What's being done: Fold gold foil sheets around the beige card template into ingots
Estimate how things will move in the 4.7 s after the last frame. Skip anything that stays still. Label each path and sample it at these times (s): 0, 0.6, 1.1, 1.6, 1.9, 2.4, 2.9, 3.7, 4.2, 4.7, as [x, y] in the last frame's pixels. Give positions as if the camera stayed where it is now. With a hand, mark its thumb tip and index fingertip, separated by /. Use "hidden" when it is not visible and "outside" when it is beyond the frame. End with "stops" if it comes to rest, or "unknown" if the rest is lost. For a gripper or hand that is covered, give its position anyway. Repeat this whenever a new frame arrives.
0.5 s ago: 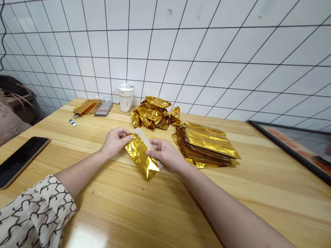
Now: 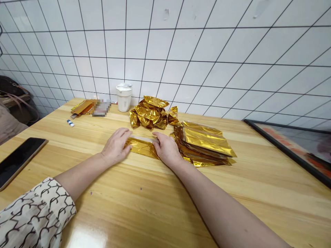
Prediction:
gold foil sheet with beige back: [143, 147] [146, 145] [141, 145] [138, 146] [139, 141] [141, 146] [145, 142] [142, 146] [140, 140] [142, 146]
left hand: [130, 145]/[134, 134] [144, 167]/[149, 147] [143, 164]/[139, 144] [143, 159]/[135, 138] [153, 169]/[148, 145] [142, 167]/[138, 144] [142, 172]/[138, 143] [142, 172]/[137, 143] [153, 174]/[149, 145] [141, 164]/[137, 143]
right hand: [154, 141]/[149, 134] [127, 157]/[127, 140] [132, 155]/[138, 142] [136, 155]/[142, 142] [137, 156]/[141, 141] [135, 155]/[145, 140] [131, 159]/[135, 142] [137, 157]/[143, 141] [136, 158]/[143, 142] [138, 157]/[146, 141]

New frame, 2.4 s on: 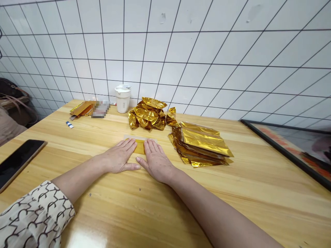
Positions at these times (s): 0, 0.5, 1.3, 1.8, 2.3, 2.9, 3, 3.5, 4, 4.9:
left hand: [141, 168]/[136, 145] [140, 173]/[137, 144] [141, 172]/[136, 144] [152, 175]/[148, 146] [139, 165]/[136, 144] [141, 166]/[136, 144] unknown
right hand: [134, 156]/[143, 141] [130, 160]/[134, 143] [136, 158]/[142, 142] [135, 159]/[142, 142] [137, 158]/[145, 142] [142, 155]/[153, 141] [140, 156]/[150, 140] [137, 158]/[142, 144] [139, 158]/[143, 143] [134, 157]/[136, 142]

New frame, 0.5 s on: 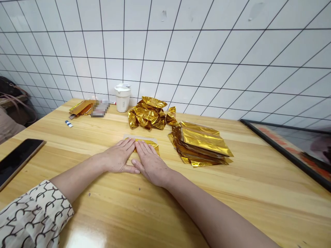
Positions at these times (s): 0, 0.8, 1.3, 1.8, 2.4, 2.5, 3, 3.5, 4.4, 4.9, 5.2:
gold foil sheet with beige back: [144, 143] [140, 146] [139, 141] [140, 146] [143, 146] [143, 146] [140, 146] [141, 140] [137, 145] [138, 145] [140, 145]
left hand: [140, 173]/[137, 143] [141, 172]/[136, 143] [151, 174]/[147, 146] [139, 165]/[135, 143] [141, 165]/[136, 143] unknown
right hand: [130, 159]/[134, 143] [135, 157]/[142, 141] [135, 158]/[142, 142] [137, 157]/[145, 141] [141, 154]/[153, 140] [139, 155]/[150, 140] [137, 157]/[142, 143] [138, 157]/[142, 142] [133, 156]/[136, 142] [136, 158]/[140, 143] [142, 153]/[146, 142]

